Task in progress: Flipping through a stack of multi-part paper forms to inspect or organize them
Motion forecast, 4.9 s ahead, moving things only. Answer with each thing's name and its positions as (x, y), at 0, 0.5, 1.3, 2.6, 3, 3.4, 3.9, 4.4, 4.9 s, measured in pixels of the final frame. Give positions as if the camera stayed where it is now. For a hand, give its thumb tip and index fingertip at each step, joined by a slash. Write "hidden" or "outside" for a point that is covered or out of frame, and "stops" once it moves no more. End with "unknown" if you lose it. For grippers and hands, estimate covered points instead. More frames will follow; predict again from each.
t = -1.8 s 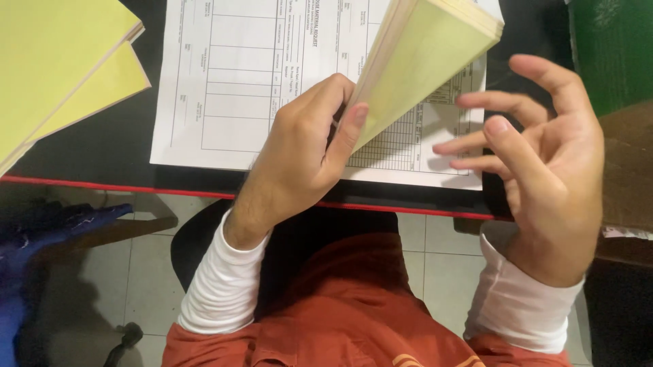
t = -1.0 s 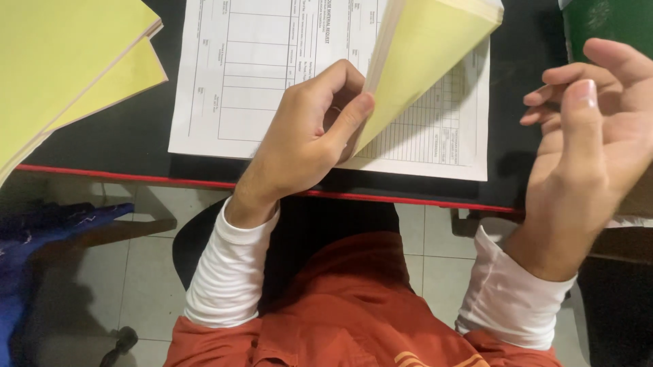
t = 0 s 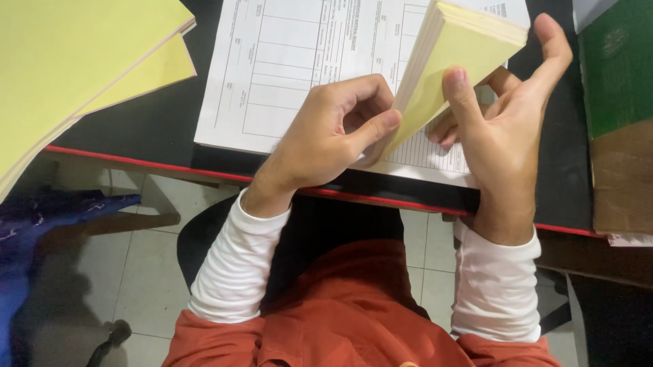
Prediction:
stack of white, pink and yellow forms: (372, 63) (376, 56) (372, 66) (370, 72) (363, 67) (358, 69) (364, 76) stops
left hand: (401, 117)/(385, 130) (392, 102)/(375, 119) (405, 116)/(391, 129) (402, 118)/(391, 131) (398, 110)/(383, 126) (398, 114)/(388, 128) (417, 156)/(404, 150) (464, 166)/(418, 110) (476, 168)/(421, 104)
right hand: (453, 67)/(536, 23) (562, 68)/(526, 36) (563, 76)/(512, 48) (457, 63)/(534, 31) (615, 82)/(610, 45) (615, 54)/(515, 107) (551, 74)/(524, 45) (498, 133)/(512, 79) (507, 143)/(525, 75)

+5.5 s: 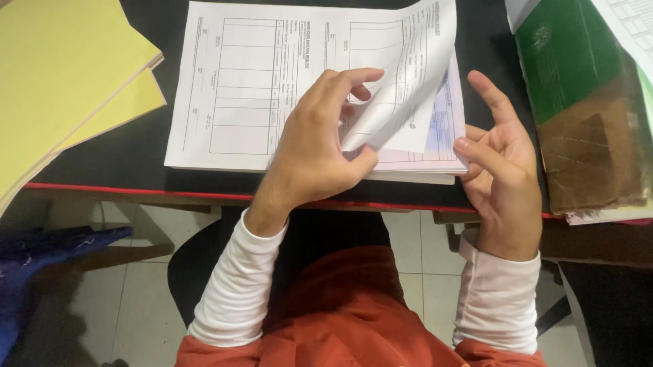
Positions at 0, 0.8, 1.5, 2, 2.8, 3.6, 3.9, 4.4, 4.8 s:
left hand: (371, 148)/(378, 78) (393, 150)/(390, 106) (381, 130)/(382, 118) (397, 166)/(388, 132) (386, 136)/(375, 132) (367, 120)/(402, 94) (375, 119)/(376, 71) (373, 113)/(377, 108) (388, 138)/(391, 131)
right hand: (458, 141)/(470, 75) (448, 132)/(453, 100) (454, 128)/(446, 134) (449, 129)/(449, 137) (452, 126)/(454, 149) (458, 140)/(480, 77) (453, 135)/(473, 81) (451, 128)/(442, 139) (447, 130)/(441, 130)

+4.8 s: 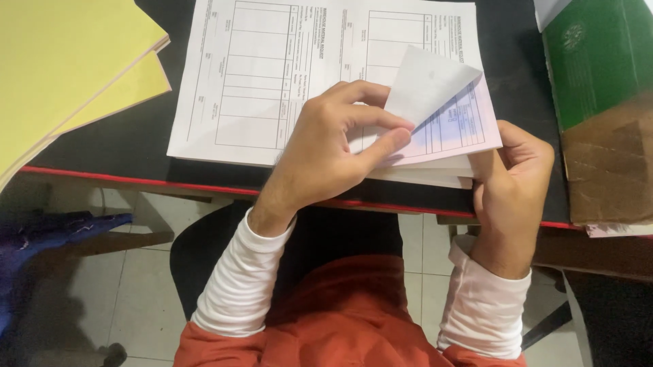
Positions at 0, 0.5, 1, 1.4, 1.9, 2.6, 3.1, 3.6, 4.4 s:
left hand: (406, 137)/(409, 130) (400, 128)/(394, 118) (370, 96)/(380, 42) (392, 114)/(397, 102) (407, 130)/(404, 128) (388, 100)/(373, 112) (422, 166)/(415, 116) (406, 140)/(401, 138) (427, 156)/(403, 127)
right hand: (468, 131)/(460, 130) (471, 130)/(461, 141) (466, 130)/(459, 125) (465, 131)/(460, 125) (470, 127)/(464, 147) (464, 130)/(457, 126) (465, 126)/(457, 132) (464, 128)/(459, 132) (460, 127)/(458, 140)

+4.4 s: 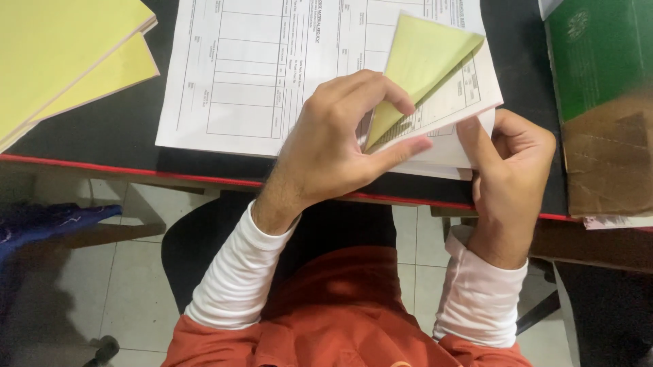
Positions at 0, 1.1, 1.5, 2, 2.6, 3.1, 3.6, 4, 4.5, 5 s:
left hand: (429, 145)/(404, 114) (409, 113)/(372, 116) (412, 123)/(368, 115) (412, 114)/(382, 114) (393, 102)/(388, 81) (393, 111)/(412, 66) (402, 112)/(396, 111) (403, 97)/(384, 118) (423, 133)/(412, 95) (407, 116)/(394, 113)
right hand: (462, 115)/(460, 129) (464, 118)/(461, 131) (466, 116)/(463, 135) (466, 119)/(462, 133) (506, 116)/(516, 159) (472, 115)/(468, 138) (485, 125)/(478, 150) (472, 115)/(465, 130) (470, 111)/(466, 137) (473, 114)/(465, 129)

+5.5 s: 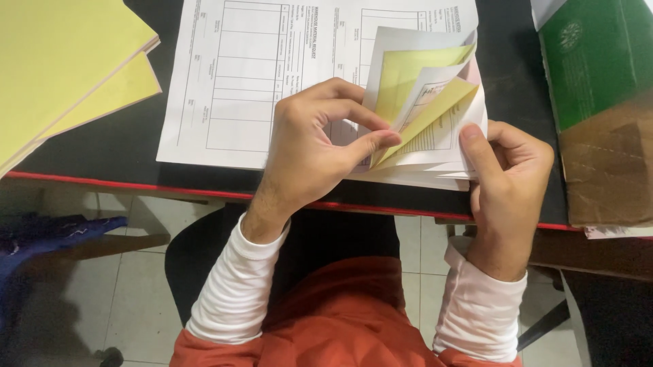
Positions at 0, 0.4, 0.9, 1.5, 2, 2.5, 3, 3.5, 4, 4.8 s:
left hand: (401, 138)/(385, 125) (393, 124)/(389, 80) (397, 128)/(399, 124) (425, 158)/(429, 119) (409, 136)/(433, 101) (402, 128)/(411, 100) (407, 128)/(402, 110) (399, 119)/(379, 116) (374, 112)/(416, 70) (384, 127)/(402, 85)
right hand: (466, 127)/(460, 142) (465, 126)/(458, 145) (465, 127)/(456, 131) (461, 126)/(455, 133) (463, 129)/(455, 128) (460, 133)/(456, 132) (478, 123)/(466, 149) (469, 128)/(454, 133) (457, 154)/(460, 109) (469, 146)/(470, 115)

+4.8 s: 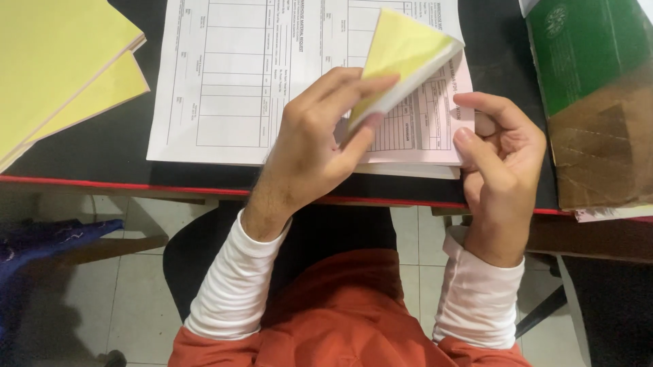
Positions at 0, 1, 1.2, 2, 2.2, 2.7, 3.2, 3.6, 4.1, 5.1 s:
left hand: (373, 118)/(388, 75) (401, 137)/(399, 105) (390, 147)/(397, 110) (411, 150)/(401, 94) (405, 143)/(402, 95) (364, 141)/(390, 72) (374, 102)/(370, 93) (376, 101)/(350, 120) (413, 164)/(401, 100) (406, 140)/(401, 90)
right hand: (457, 134)/(457, 103) (461, 115)/(461, 147) (461, 120)/(452, 136) (449, 123)/(470, 90) (450, 124)/(449, 134) (462, 120)/(451, 135) (457, 119)/(452, 133) (454, 120)/(450, 134) (449, 116)/(458, 145) (443, 132)/(482, 79)

